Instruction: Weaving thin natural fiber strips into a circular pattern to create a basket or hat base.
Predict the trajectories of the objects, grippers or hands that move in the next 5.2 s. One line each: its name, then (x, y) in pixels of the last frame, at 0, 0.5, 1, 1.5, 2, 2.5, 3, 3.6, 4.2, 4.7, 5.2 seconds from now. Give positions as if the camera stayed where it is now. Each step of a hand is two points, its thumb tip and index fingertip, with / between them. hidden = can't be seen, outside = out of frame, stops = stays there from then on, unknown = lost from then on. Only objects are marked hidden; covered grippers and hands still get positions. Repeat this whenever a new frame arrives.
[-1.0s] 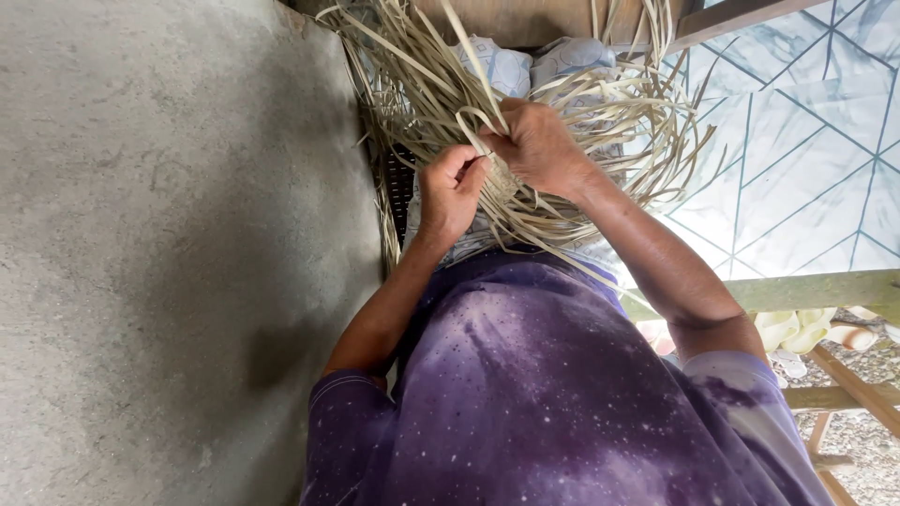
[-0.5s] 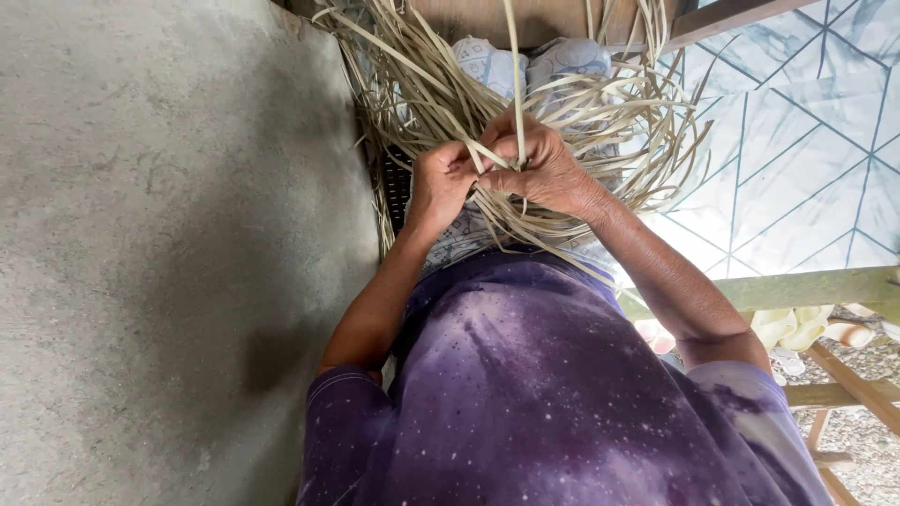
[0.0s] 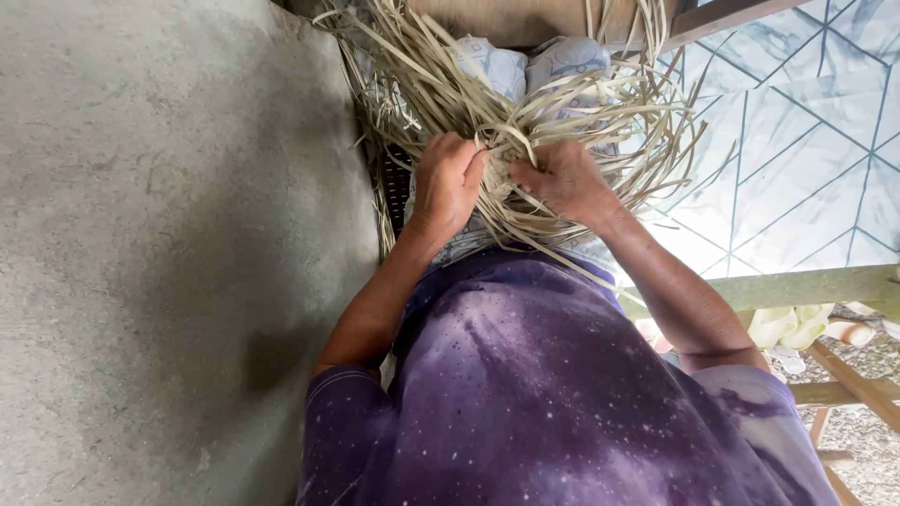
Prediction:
right hand: (512, 171)/(524, 187) (488, 177)/(497, 174) (489, 184)/(491, 174) (488, 194)/(483, 183) (497, 149)/(492, 152) (510, 135)/(495, 131) (534, 195)/(516, 192) (511, 142)/(491, 131) (528, 128)/(542, 141) (525, 130)/(527, 124) (509, 165)/(509, 157)

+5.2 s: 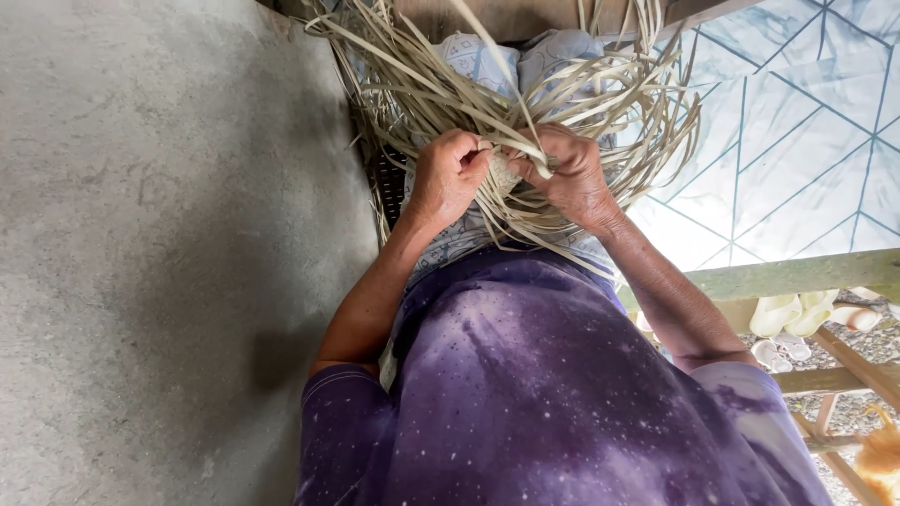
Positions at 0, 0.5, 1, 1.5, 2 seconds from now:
right hand: (503, 164)/(503, 156) (509, 154)/(502, 154) (494, 142)/(491, 145) (504, 144)/(502, 133) (499, 209)/(505, 201)

